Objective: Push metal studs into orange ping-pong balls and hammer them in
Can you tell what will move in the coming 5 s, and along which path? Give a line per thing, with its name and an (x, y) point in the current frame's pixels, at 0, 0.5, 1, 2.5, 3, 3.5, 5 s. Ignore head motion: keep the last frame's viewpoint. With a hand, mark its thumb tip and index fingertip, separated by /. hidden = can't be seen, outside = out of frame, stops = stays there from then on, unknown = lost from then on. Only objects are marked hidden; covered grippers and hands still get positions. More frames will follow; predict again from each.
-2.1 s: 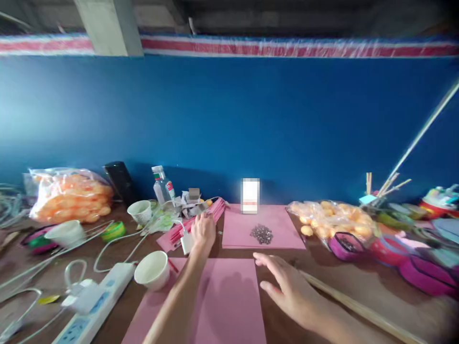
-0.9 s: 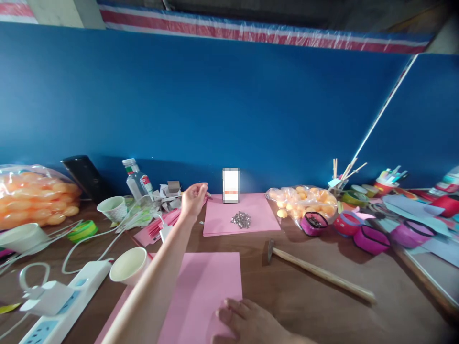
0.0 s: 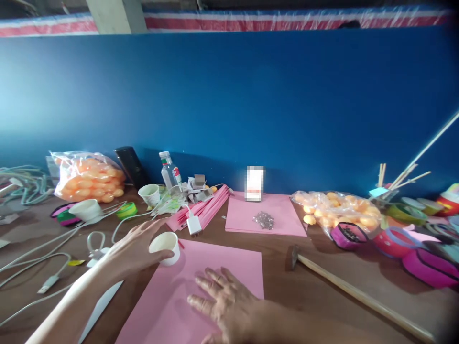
white paper cup: (165, 248) (166, 250) (159, 255) (164, 238) stops
flat pink paper sheet: (201, 294) (199, 295) (192, 299) (228, 260) stops
left hand: (168, 248)/(168, 217) (168, 255)/(176, 229) (160, 260)/(170, 229) (247, 207)/(248, 212) (255, 221)/(254, 224) (254, 220)/(253, 224) (249, 217)/(252, 218)
right hand: outside/(189, 298) outside/(175, 300) outside/(167, 309) outside (296, 262)/(288, 258) (367, 225)/(357, 224) (278, 226)/(275, 228)

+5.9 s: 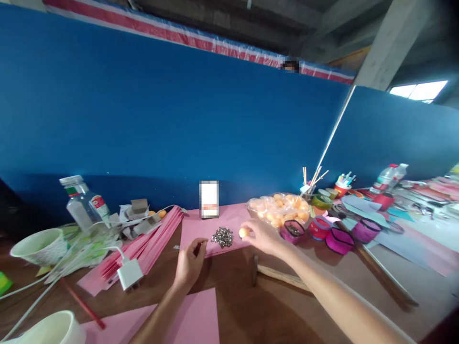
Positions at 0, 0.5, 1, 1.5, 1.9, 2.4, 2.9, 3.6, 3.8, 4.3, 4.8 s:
orange ping-pong ball: (244, 232) (223, 245) (209, 244) (210, 241) (211, 241) (211, 240) (211, 241) (210, 240) (210, 240) (208, 240) (201, 241)
small metal stud: hidden (210, 241) (207, 244) (208, 241) (209, 240) (208, 243) (207, 244) (206, 242) (206, 241) (205, 238) (198, 237)
left hand: (206, 243)/(208, 242) (209, 246)/(212, 240) (212, 249)/(212, 236) (213, 248)/(209, 235) (211, 248)/(210, 234) (206, 243)/(209, 234) (208, 244)/(211, 233) (209, 244)/(210, 234) (209, 245)/(207, 232) (208, 243)/(206, 237) (201, 239)/(201, 235)
right hand: (245, 237)/(242, 229) (221, 253)/(219, 243) (212, 241)/(210, 240) (215, 238)/(214, 236) (215, 240)/(214, 236) (213, 244)/(214, 236) (212, 248)/(213, 235) (213, 245)/(214, 237) (214, 244)/(214, 237) (214, 245)/(212, 240) (231, 225)/(232, 222)

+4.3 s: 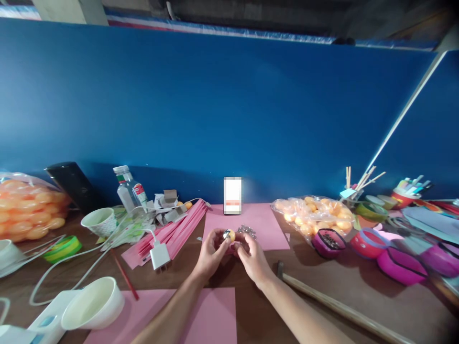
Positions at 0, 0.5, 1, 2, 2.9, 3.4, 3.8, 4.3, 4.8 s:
left hand: (230, 239)/(228, 233) (223, 234)/(223, 230) (225, 236)/(224, 226) (227, 237)/(225, 225) (231, 241)/(227, 227) (231, 241)/(229, 228) (229, 241)/(228, 230) (226, 245)/(226, 234) (221, 246)/(223, 231)
right hand: (236, 243)/(234, 237) (255, 224)/(255, 222) (260, 232)/(256, 231) (242, 227)/(241, 229) (237, 232)/(235, 233) (266, 228)/(260, 227) (268, 228)/(265, 227) (225, 214)/(223, 214) (194, 222)/(192, 220)

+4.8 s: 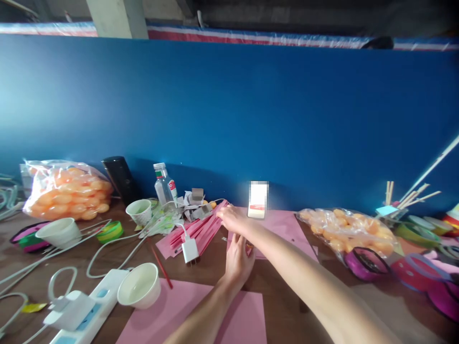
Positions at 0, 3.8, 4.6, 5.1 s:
pleated pink paper sheet: hidden (296, 269) (285, 269) (286, 269)
right hand: (221, 221)/(219, 220) (319, 257)/(316, 253) (364, 292)/(356, 289) outside

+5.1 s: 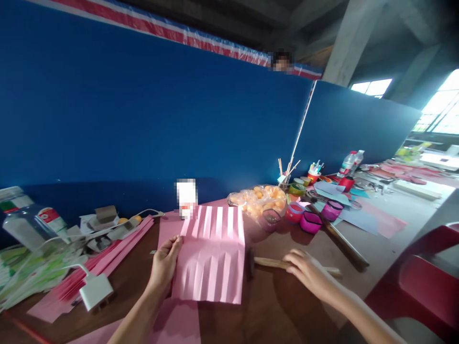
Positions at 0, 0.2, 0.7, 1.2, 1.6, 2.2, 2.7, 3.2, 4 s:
pleated pink paper sheet: (211, 254) (209, 251) (234, 280) (247, 291) (252, 289) (255, 292) (254, 288) (260, 290) (259, 297)
wooden-handled hammer: (290, 266) (317, 269) (331, 262) stops
left hand: (184, 239)/(184, 236) (184, 239)/(184, 237) (212, 258)/(215, 249) unknown
right hand: (289, 265)/(284, 266) (311, 267)/(306, 267) (311, 257)/(305, 247) (224, 331)/(222, 272) outside/(227, 278) (270, 312)/(267, 270) (217, 297)/(217, 257) (247, 269)/(251, 243) (272, 263)/(276, 265)

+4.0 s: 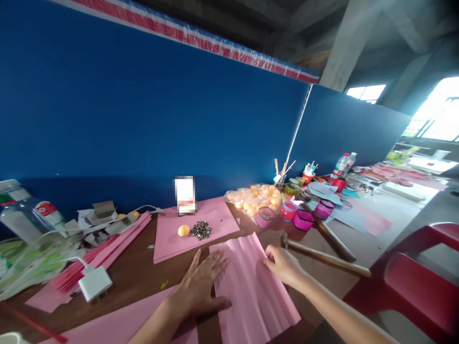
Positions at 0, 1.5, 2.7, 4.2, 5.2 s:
pleated pink paper sheet: (252, 289) (255, 286) (256, 283) (265, 277) (265, 277)
right hand: (266, 258)/(269, 260) (272, 248)/(261, 245) outside/(236, 293) (205, 228)/(200, 221) (219, 217)/(214, 216)

